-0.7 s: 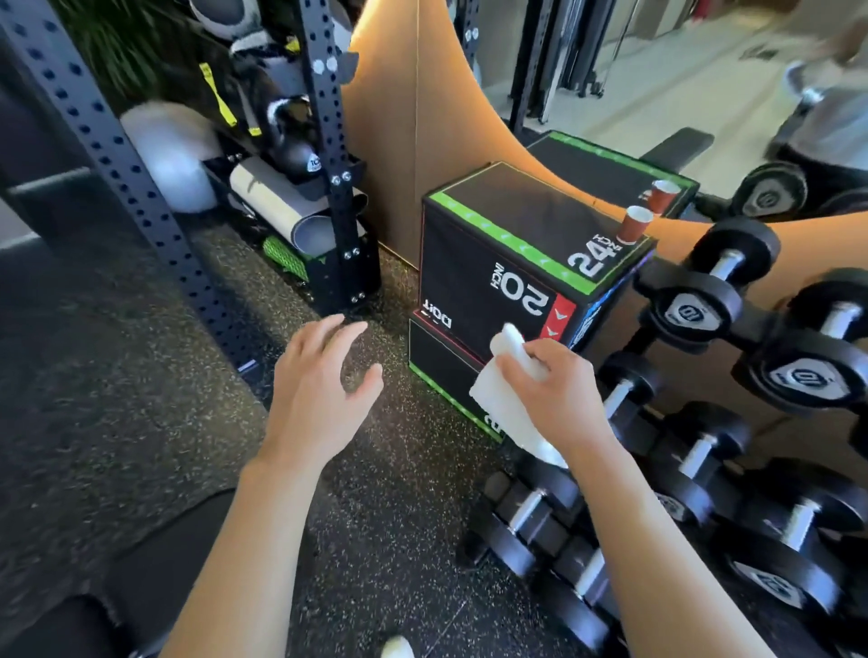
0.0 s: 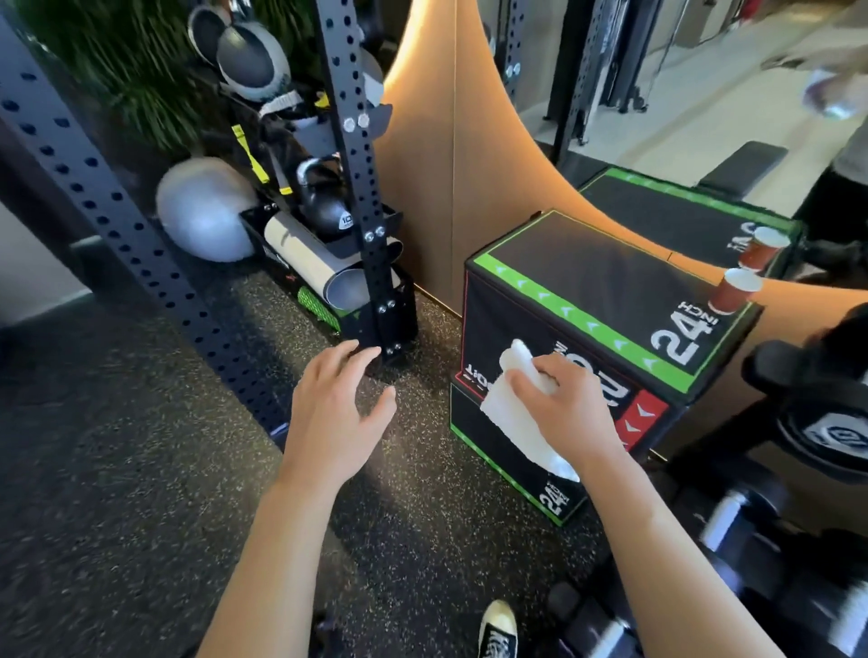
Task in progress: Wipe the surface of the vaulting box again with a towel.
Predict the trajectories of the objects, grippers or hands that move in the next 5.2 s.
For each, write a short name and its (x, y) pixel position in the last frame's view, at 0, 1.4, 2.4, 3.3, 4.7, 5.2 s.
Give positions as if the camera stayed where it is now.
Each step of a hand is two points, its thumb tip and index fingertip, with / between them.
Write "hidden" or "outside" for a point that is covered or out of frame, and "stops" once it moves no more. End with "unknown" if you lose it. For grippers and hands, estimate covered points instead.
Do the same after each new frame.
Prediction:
white towel: (522, 410) (532, 226) (581, 283) (595, 287) stops
left hand: (389, 386)/(377, 349) (477, 195)/(485, 185) (556, 258)/(563, 259) (559, 288)/(559, 285) (590, 293)/(600, 290) (590, 285)/(606, 274)
right hand: (514, 369)/(540, 387) (539, 207)/(541, 219) (575, 276)/(590, 276) (619, 299)/(620, 293) (606, 298)/(613, 305) (611, 287)/(617, 287)

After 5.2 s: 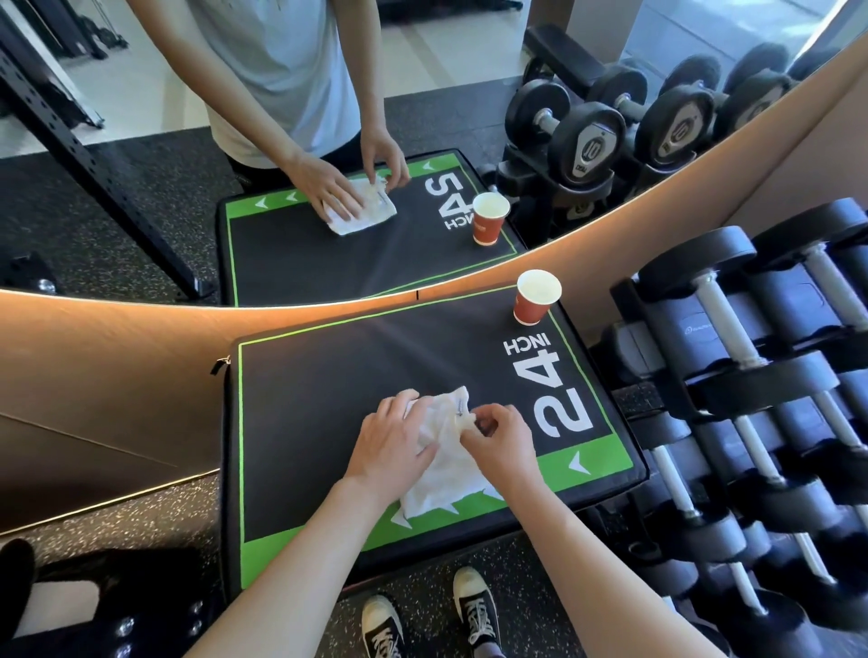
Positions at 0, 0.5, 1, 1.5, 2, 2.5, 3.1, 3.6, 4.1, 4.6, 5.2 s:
white towel: (442, 453) (445, 479) (423, 472) (415, 477) (415, 478) (414, 473) (413, 472) (408, 458) (352, 432) (288, 387) (285, 374)
left hand: (434, 443)/(429, 405) (451, 455)/(417, 445) (405, 428)/(418, 407) (389, 418)/(384, 427) (379, 428)/(385, 433) (366, 421)/(376, 428) (398, 480)/(409, 445) (413, 490)/(408, 450) (361, 451)/(346, 414) (299, 408)/(283, 374) (273, 400)/(249, 371)
right hand: (466, 429)/(469, 421) (466, 433)/(461, 428) (460, 420)/(438, 403) (453, 421)/(446, 423) (469, 421)/(453, 423) (464, 411)/(460, 412) (449, 475)/(439, 446) (444, 484)/(435, 447) (385, 453)/(379, 414) (320, 404)/(312, 369) (318, 391)/(313, 360)

